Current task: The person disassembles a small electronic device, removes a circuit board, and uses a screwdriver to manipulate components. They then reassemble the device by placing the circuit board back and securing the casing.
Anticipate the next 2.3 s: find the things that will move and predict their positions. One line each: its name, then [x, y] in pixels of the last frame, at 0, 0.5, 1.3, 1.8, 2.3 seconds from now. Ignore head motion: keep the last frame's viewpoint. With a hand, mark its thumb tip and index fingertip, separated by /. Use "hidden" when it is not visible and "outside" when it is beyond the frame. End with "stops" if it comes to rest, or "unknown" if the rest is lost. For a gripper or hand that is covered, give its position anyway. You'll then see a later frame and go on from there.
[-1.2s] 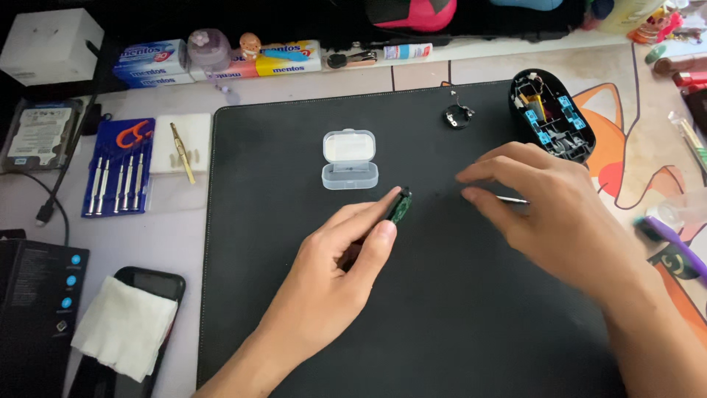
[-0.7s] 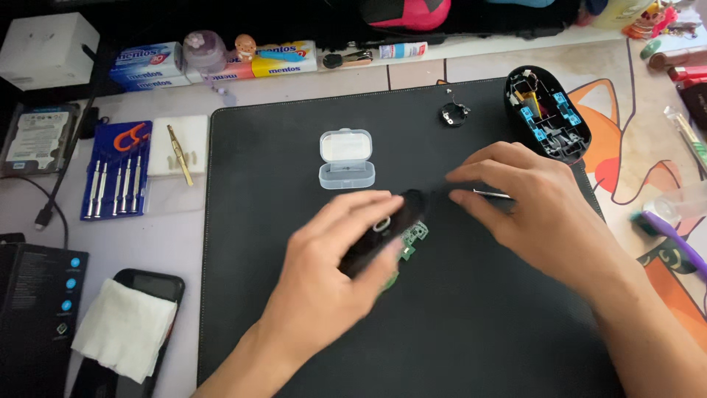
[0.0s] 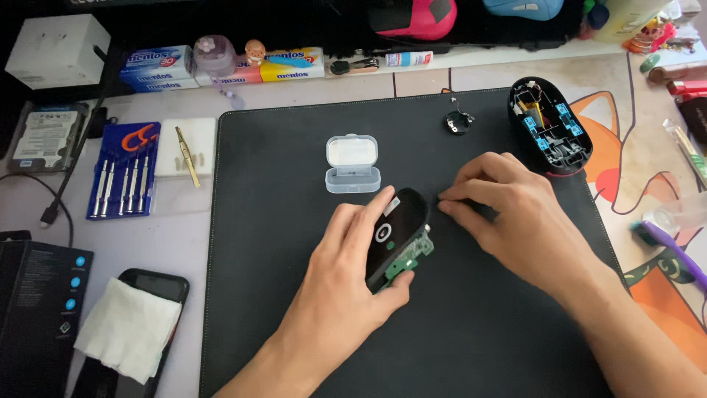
black mouse bottom shell: [393, 235] [340, 225] [281, 173] [216, 152] [227, 152]
green circuit board: [407, 258] [358, 266] [356, 275] stops
left hand: [408, 277]/[392, 188] [348, 292]/[374, 188] [312, 190]/[303, 156] [255, 163]/[246, 156] [257, 167]/[248, 147]
right hand: [446, 205]/[441, 201] [421, 276]/[402, 234] [433, 208]/[432, 207] [375, 216]/[379, 212] [390, 168]/[395, 167]

